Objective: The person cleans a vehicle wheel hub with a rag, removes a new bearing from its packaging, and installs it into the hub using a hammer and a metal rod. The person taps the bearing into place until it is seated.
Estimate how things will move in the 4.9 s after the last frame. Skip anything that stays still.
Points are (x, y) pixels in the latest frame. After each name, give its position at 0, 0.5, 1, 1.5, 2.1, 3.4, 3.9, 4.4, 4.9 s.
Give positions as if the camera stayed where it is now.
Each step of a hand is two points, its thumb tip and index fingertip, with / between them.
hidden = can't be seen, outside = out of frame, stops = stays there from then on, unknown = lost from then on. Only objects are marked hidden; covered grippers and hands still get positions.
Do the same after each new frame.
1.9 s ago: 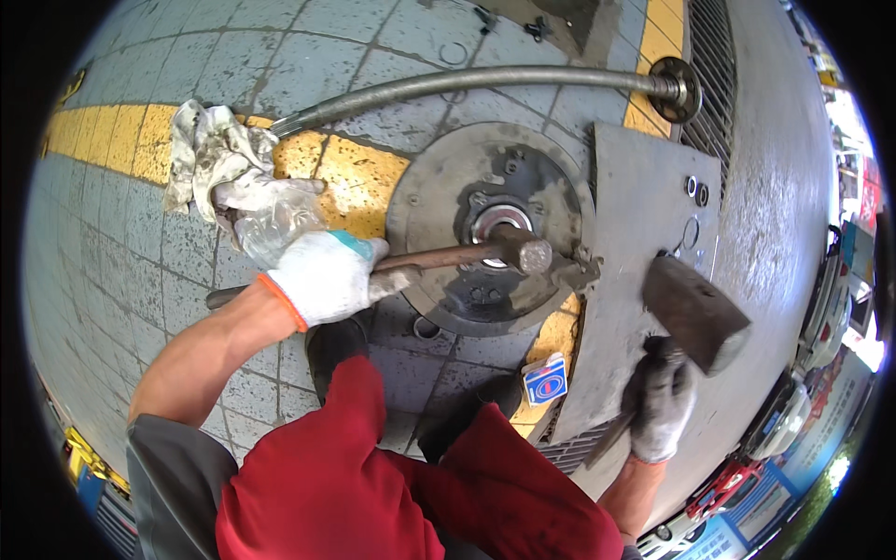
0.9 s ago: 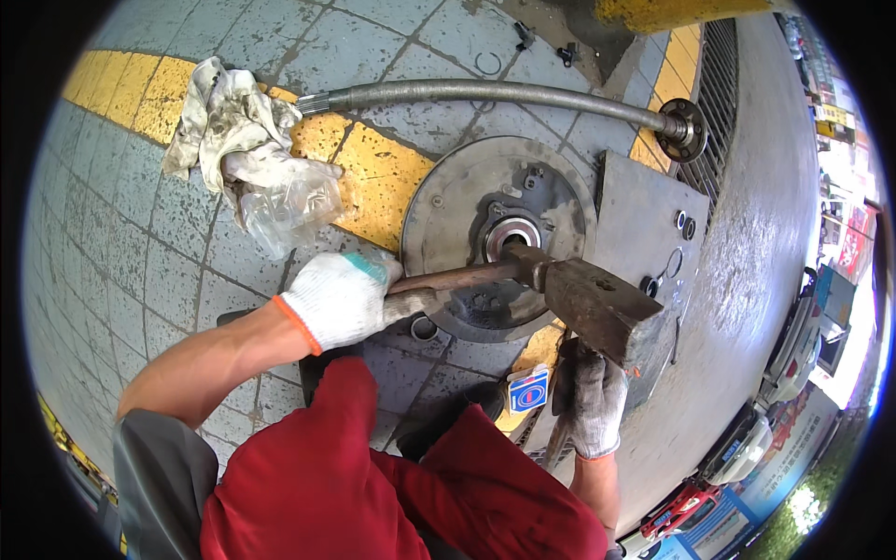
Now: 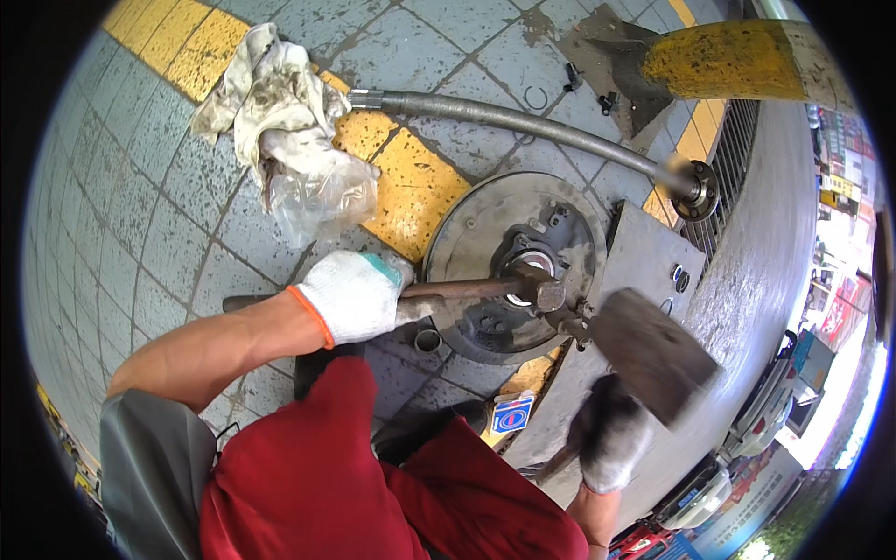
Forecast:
small hammer with wooden handle: (483, 287) (492, 304) (511, 276) (509, 280) (508, 297) (494, 319) (494, 322) (489, 328) (496, 348)
large sledgehammer: (650, 358) (606, 348) (628, 358) (624, 313) (647, 336) (585, 368) (671, 416) (602, 390) (648, 390)
left hand: (427, 310)/(390, 289) (439, 319)/(398, 300) (457, 302)/(418, 291) (458, 307)/(415, 294) (453, 317)/(412, 298) (451, 343)/(406, 319) (450, 345)/(403, 324) (445, 351)/(403, 325) (462, 377)/(432, 355)
right hand: (632, 397)/(602, 389) (587, 381)/(568, 381) (610, 386)/(587, 394) (622, 352)/(600, 360) (626, 370)/(598, 378) (560, 402)/(551, 402) (636, 440)/(614, 434) (582, 418)/(565, 420) (613, 426)/(618, 434)

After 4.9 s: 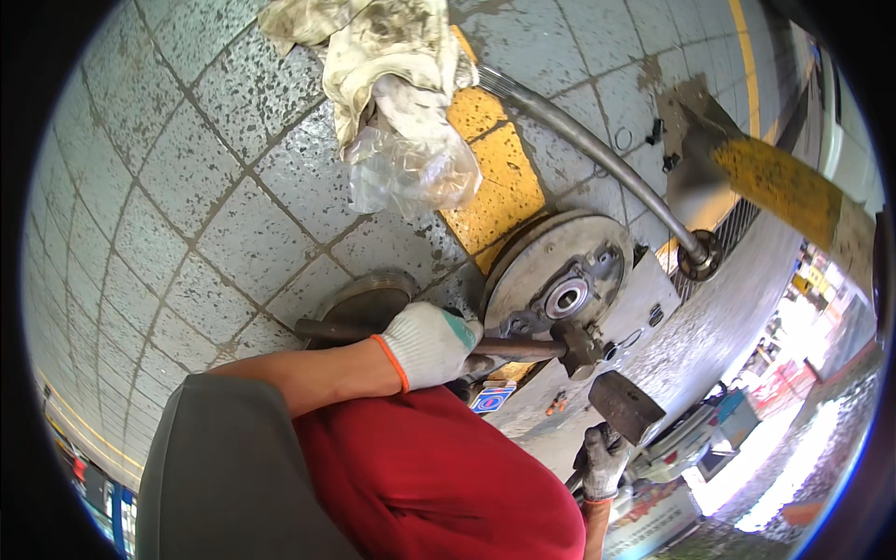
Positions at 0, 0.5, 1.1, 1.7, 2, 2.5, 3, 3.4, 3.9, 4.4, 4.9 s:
small hammer with wooden handle: (521, 349) (529, 339) (523, 337) (516, 303) (512, 251) (518, 229) (536, 276) (542, 293) (543, 286) (512, 335) (478, 336)
large sledgehammer: (624, 409) (667, 372) (645, 384) (560, 436) (548, 420) (602, 395) (616, 349) (687, 511) (609, 379) (576, 414) (458, 406)
left hand: (486, 368)/(456, 340) (477, 344)/(473, 334) (473, 353)/(459, 334) (478, 327)/(456, 302) (483, 275)/(445, 273) (492, 248)/(453, 225) (513, 283)/(479, 248) (513, 294)/(476, 262) (512, 293)/(476, 259) (471, 345)/(438, 305) (431, 346)/(422, 312)
right hand: (591, 430)/(592, 437) (641, 395)/(642, 410) (618, 403)/(619, 419) (530, 446)/(538, 435) (526, 438)/(530, 420) (581, 421)/(570, 406) (596, 379)/(582, 369) (674, 505)/(669, 491) (593, 401)/(564, 398) (534, 421)/(533, 424) (437, 419)/(448, 412)

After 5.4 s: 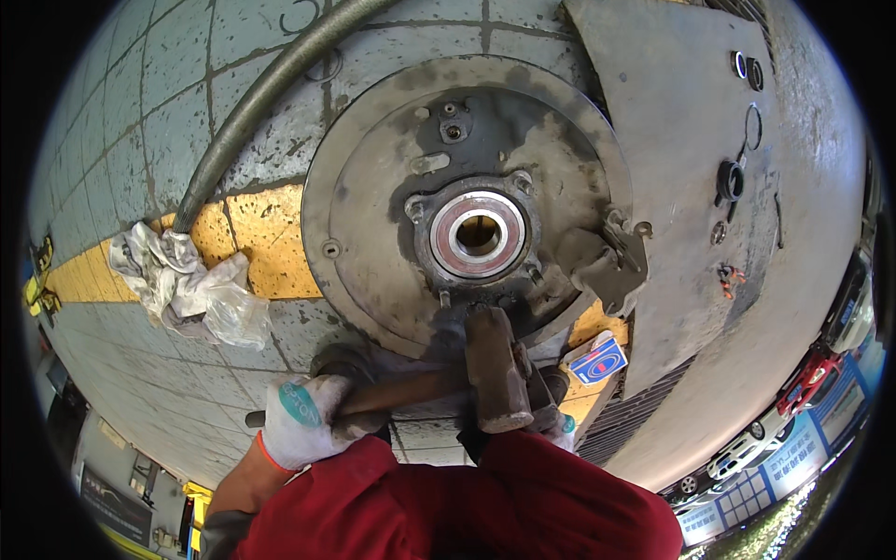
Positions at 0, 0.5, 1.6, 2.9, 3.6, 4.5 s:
small hammer with wooden handle: (434, 382) (428, 380) (437, 312) (421, 288) (419, 287) (434, 258)
large sledgehammer: (543, 403) (533, 403) (606, 404) (591, 351) (597, 364) (776, 441)
left hand: (374, 422)/(345, 396) (372, 417)/(344, 384) (365, 370)/(324, 346) (357, 340)/(315, 317) (359, 335)/(320, 313) (383, 319)/(348, 303)
right hand: (507, 407)/(517, 392) (496, 403)/(503, 390) (576, 429)/(578, 407) (571, 424)/(562, 390) (566, 422)/(563, 392) (693, 460)/(668, 413)

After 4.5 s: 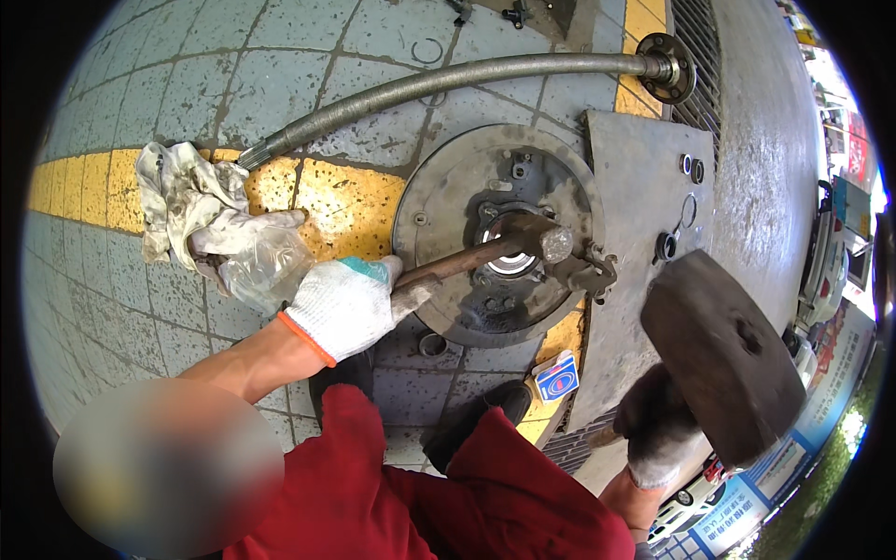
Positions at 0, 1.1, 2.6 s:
small hammer with wooden handle: (476, 256) (484, 280) (261, 317)
large sledgehammer: (720, 358) (647, 320) (552, 448)
left hand: (428, 294)/(383, 284) (431, 311)/(388, 293) (261, 368)/(234, 369)
right hand: (668, 377)/(639, 366) (620, 361)/(605, 356) (527, 456)/(528, 462)

